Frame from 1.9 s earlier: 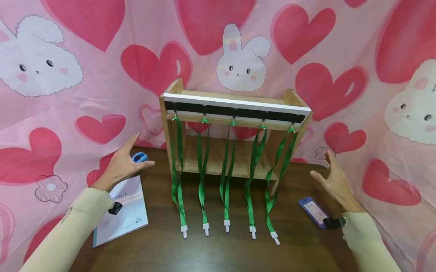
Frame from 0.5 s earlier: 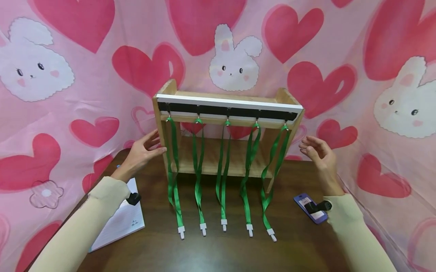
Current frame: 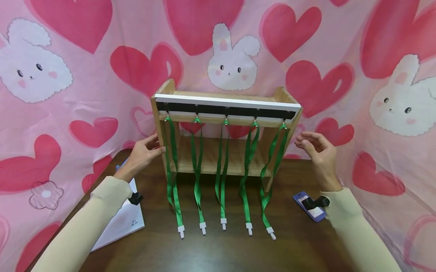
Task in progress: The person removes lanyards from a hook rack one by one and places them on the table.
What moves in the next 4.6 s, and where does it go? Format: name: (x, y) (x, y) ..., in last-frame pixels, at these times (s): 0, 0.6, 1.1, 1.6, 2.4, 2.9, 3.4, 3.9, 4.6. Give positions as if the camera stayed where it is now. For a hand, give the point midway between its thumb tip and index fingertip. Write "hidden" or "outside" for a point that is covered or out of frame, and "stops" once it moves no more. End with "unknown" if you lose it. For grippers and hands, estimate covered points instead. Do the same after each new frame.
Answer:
green lanyard with white clip: (270, 178) (270, 178) (270, 178) (262, 176) (265, 177) (267, 177) (268, 178) (268, 179) (286, 185)
right hand: (304, 138) (289, 136) (282, 132) (277, 130) (279, 129) (281, 129) (282, 130) (291, 129) (308, 135)

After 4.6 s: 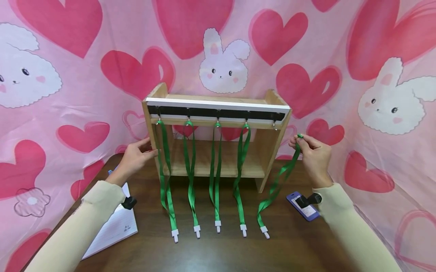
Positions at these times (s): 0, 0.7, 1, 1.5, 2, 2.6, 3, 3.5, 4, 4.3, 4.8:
green lanyard with white clip: (278, 185) (282, 198) (278, 207) (270, 214) (270, 215) stops
right hand: (297, 135) (285, 168) (275, 181) (267, 187) (270, 188) (271, 192) (271, 192) (273, 191) (276, 186) (279, 180) (290, 158)

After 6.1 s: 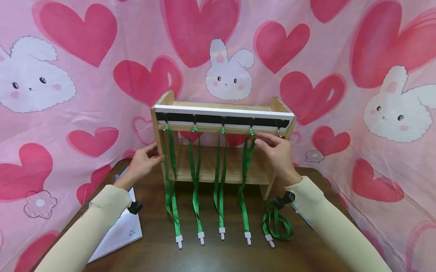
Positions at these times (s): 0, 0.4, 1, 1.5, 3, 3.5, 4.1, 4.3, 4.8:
green lanyard with white clip: (243, 184) (241, 184) (239, 183) (239, 183) (244, 184) (244, 184) (249, 188) (252, 190) (252, 196)
right hand: (256, 137) (251, 136) (245, 134) (242, 132) (244, 135) (248, 137) (256, 143) (256, 148) (255, 164)

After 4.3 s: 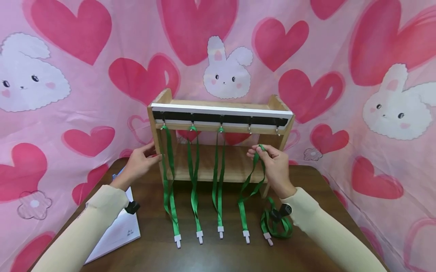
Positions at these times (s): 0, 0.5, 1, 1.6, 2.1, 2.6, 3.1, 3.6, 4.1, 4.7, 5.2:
green lanyard with white clip: (251, 189) (251, 196) (244, 209) (241, 215) stops
right hand: (255, 148) (254, 163) (241, 184) (235, 192) (240, 191) (241, 189) (240, 191) (238, 192) (238, 192) (239, 190) (240, 183)

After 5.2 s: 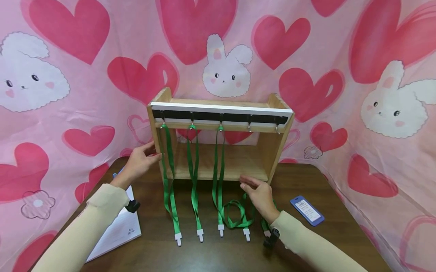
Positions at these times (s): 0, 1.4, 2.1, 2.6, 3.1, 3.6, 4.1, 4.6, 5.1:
green lanyard with white clip: (218, 181) (218, 181) (215, 182) (213, 182) (215, 182) (216, 183) (216, 185) (215, 191) (219, 206)
right hand: (240, 181) (225, 135) (216, 134) (215, 131) (217, 132) (218, 133) (218, 138) (221, 156) (219, 179)

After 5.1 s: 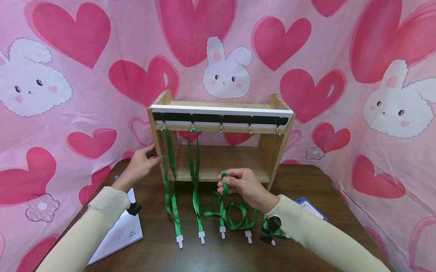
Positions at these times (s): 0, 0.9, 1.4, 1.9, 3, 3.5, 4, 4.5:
green lanyard with white clip: (219, 208) (219, 215) (214, 217) stops
green lanyard with white clip: (196, 184) (196, 184) (196, 184) (196, 184) (196, 184) (196, 184) (193, 184) (185, 185)
right hand: (219, 181) (219, 184) (213, 197) (211, 203) (218, 165) (204, 137) (190, 134) (181, 133)

